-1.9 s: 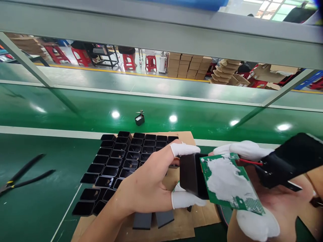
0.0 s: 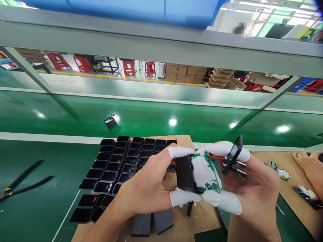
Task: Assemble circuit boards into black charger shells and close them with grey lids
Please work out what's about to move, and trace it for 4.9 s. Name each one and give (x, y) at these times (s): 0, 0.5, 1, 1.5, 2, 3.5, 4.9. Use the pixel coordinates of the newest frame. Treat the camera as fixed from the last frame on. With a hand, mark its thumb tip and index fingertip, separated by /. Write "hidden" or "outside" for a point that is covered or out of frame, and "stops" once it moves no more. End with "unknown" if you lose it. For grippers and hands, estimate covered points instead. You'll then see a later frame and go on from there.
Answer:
black charger shell: (185, 173) (184, 172) (185, 172) (187, 174) (192, 174) (190, 173) (197, 152)
green circuit board with wired plug cap: (205, 173) (204, 171) (203, 171) (203, 174) (227, 183) (204, 175) hidden
left hand: (198, 201)/(197, 157) (196, 199)/(195, 155) (198, 197)/(197, 156) (201, 204)/(198, 156) (200, 197)/(199, 159) (200, 199)/(199, 154) (192, 173)/(180, 148)
right hand: (197, 194)/(215, 151) (197, 190)/(213, 150) (194, 190)/(212, 151) (199, 211)/(202, 153) (238, 223)/(230, 158) (197, 200)/(204, 155) (213, 157)/(201, 143)

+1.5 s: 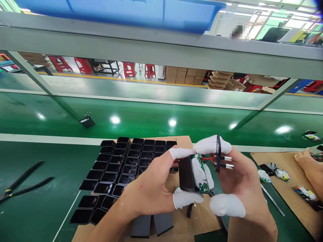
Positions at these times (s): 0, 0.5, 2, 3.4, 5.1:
black charger shell: (187, 174) (191, 175) (189, 173) (196, 153) hidden
green circuit board with wired plug cap: (201, 174) (225, 182) (203, 175) hidden hidden
left hand: (201, 203)/(197, 157) (199, 196)/(198, 160) (200, 199)/(198, 154) (192, 173)/(179, 149) unknown
right hand: (198, 210)/(200, 154) (235, 220)/(228, 158) (196, 200)/(203, 156) (211, 158)/(200, 144) unknown

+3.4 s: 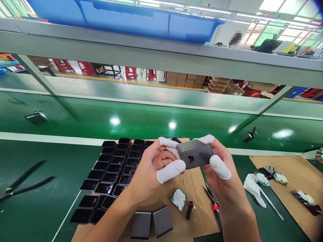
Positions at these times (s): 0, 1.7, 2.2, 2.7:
black charger shell: (194, 154) hidden hidden outside

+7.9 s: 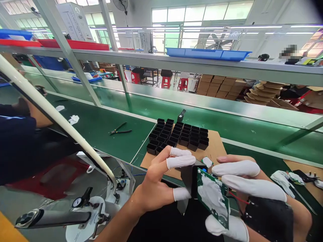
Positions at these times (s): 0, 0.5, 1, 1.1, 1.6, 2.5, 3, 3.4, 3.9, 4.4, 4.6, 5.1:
green circuit board with wired plug cap: hidden hidden (204, 189) (204, 190) (204, 189) (204, 188) (201, 186) (200, 185) (197, 182) (199, 182) (197, 180) (190, 167)
left hand: (200, 195)/(197, 160) (201, 196)/(199, 161) (199, 194)/(198, 161) (199, 195)/(198, 162) (199, 197)/(197, 163) (197, 201)/(194, 162) (197, 199)/(194, 161) (197, 198)/(195, 161) (197, 198)/(194, 161) (199, 202)/(196, 164) (200, 211)/(193, 166) (185, 179)/(191, 168)

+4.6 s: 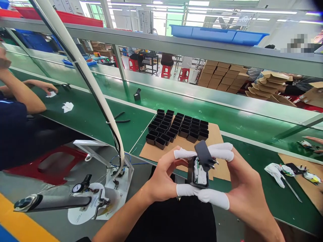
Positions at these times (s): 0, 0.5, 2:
green circuit board with wired plug cap: (201, 173) (192, 159) (202, 177)
left hand: (203, 203)/(196, 158) (189, 171)/(194, 159) (201, 186)/(196, 167)
right hand: (197, 190)/(205, 160) (200, 189)/(205, 164) (206, 179)/(208, 172)

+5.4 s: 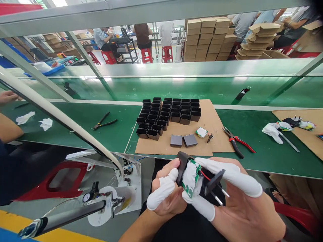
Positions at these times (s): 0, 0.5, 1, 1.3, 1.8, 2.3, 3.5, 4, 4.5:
black charger shell: (182, 168) (183, 169) (184, 171) (184, 170) (191, 165) (189, 162) (189, 166) (189, 172) (194, 177)
green circuit board with wired plug cap: (192, 178) (191, 174) (187, 167) (182, 162) hidden hidden (206, 166) (225, 175) (225, 181)
right hand: (192, 192)/(205, 167) (193, 187)/(205, 164) (186, 173)/(196, 149) (190, 179)/(200, 148) (197, 169)/(198, 153) (195, 171)/(198, 151) (205, 181)/(222, 153) (235, 197)/(227, 155) (227, 204)/(223, 155)

